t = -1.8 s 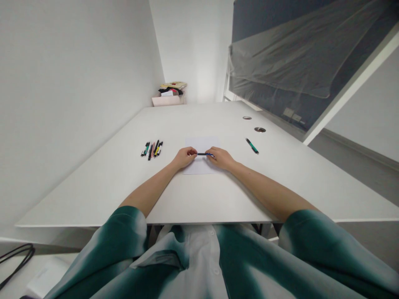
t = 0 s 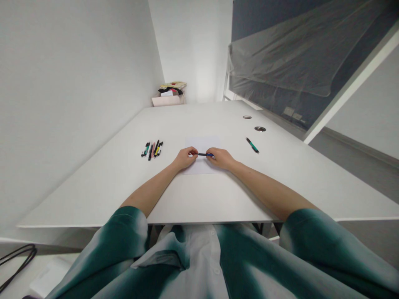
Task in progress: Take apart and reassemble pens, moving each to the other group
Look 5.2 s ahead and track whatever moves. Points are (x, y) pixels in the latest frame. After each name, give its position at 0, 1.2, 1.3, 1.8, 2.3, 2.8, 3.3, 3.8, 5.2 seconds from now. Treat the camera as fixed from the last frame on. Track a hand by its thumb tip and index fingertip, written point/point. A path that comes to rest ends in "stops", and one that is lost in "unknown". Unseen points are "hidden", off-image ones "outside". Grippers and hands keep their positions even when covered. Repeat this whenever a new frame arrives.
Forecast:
right hand: (207, 157)/(205, 155) (208, 157)/(206, 154) (209, 157)/(206, 154) (207, 155)/(205, 157) (209, 157)/(206, 154) (207, 156)/(205, 155) (208, 156)/(205, 155) (207, 156)/(205, 156) (217, 139)/(215, 143)

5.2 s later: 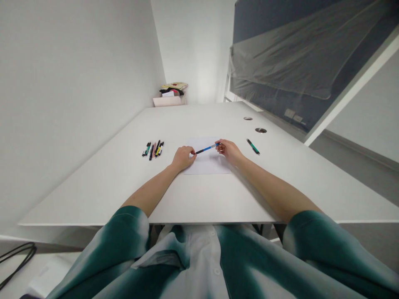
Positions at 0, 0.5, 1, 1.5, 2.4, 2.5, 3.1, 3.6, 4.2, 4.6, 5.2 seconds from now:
blue pen with black grip: (207, 149) (208, 147) (208, 147) (208, 147) (218, 147) (218, 148) (222, 146) (216, 149) (208, 148) (208, 148) (205, 156)
left hand: (195, 156)/(195, 155) (195, 153)/(195, 153) (195, 154)/(195, 154) (194, 153)/(194, 153) (198, 161)/(195, 155) (198, 161)/(195, 155) (198, 160)/(195, 154) (202, 157)/(203, 157) (196, 156)/(197, 157) stops
right hand: (218, 139)/(216, 144) (220, 138)/(210, 145) (219, 139)/(213, 144) (219, 138)/(214, 144) (211, 153)/(211, 157) (210, 154)/(211, 157) (212, 150)/(211, 153) (206, 151)/(206, 152) (220, 142)/(209, 147) (220, 142)/(210, 146) (207, 156)/(207, 156)

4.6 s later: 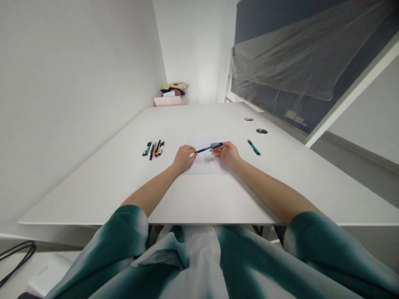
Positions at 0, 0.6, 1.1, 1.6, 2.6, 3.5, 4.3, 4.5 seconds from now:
blue pen with black grip: (209, 148) (205, 156) (206, 159) (206, 161) (250, 146) stops
right hand: (221, 143)/(210, 146) (207, 156)/(207, 156) (205, 163)/(205, 162) (205, 163)/(202, 161) (250, 147)/(250, 147) (252, 147)/(252, 146) (250, 147)/(251, 146) (249, 142)/(250, 141)

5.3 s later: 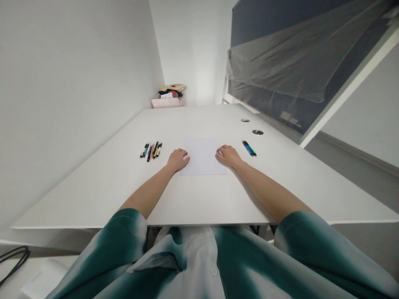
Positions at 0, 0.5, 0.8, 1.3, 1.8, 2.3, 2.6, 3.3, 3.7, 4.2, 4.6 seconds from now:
white pen with black grip: (159, 150) (159, 150) (159, 150) (160, 150) (160, 151) (161, 151) (184, 144) (201, 146) (202, 151) stops
left hand: (189, 157)/(187, 155) (188, 157)/(187, 155) (189, 157)/(187, 155) (167, 149)/(165, 146) (164, 152)/(162, 150) (171, 151)/(169, 154) (185, 153)/(187, 145) (189, 151)/(189, 143) (190, 153)/(192, 153) (190, 152)/(190, 150) (190, 151)/(188, 151)
right hand: (217, 155)/(217, 153) (216, 154)/(216, 152) (217, 155)/(217, 153) (218, 150)/(217, 151) (217, 151)/(217, 152) (218, 151)/(217, 152) (216, 149)/(214, 147) (211, 148)/(209, 149) (211, 150)/(211, 149) stops

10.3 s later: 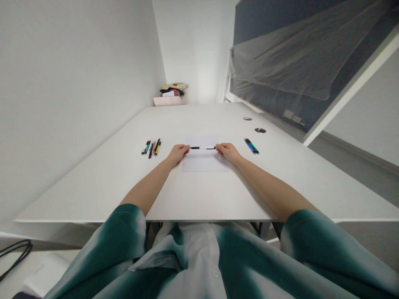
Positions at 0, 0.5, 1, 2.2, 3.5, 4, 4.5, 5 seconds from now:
left hand: (192, 145)/(188, 152) (192, 145)/(188, 152) (192, 149)/(191, 150) (195, 146)/(192, 154) (193, 152)/(196, 151) stops
right hand: (213, 144)/(217, 152) (213, 144)/(217, 152) (214, 148)/(216, 146) (208, 150)/(211, 159) (208, 152)/(206, 154) stops

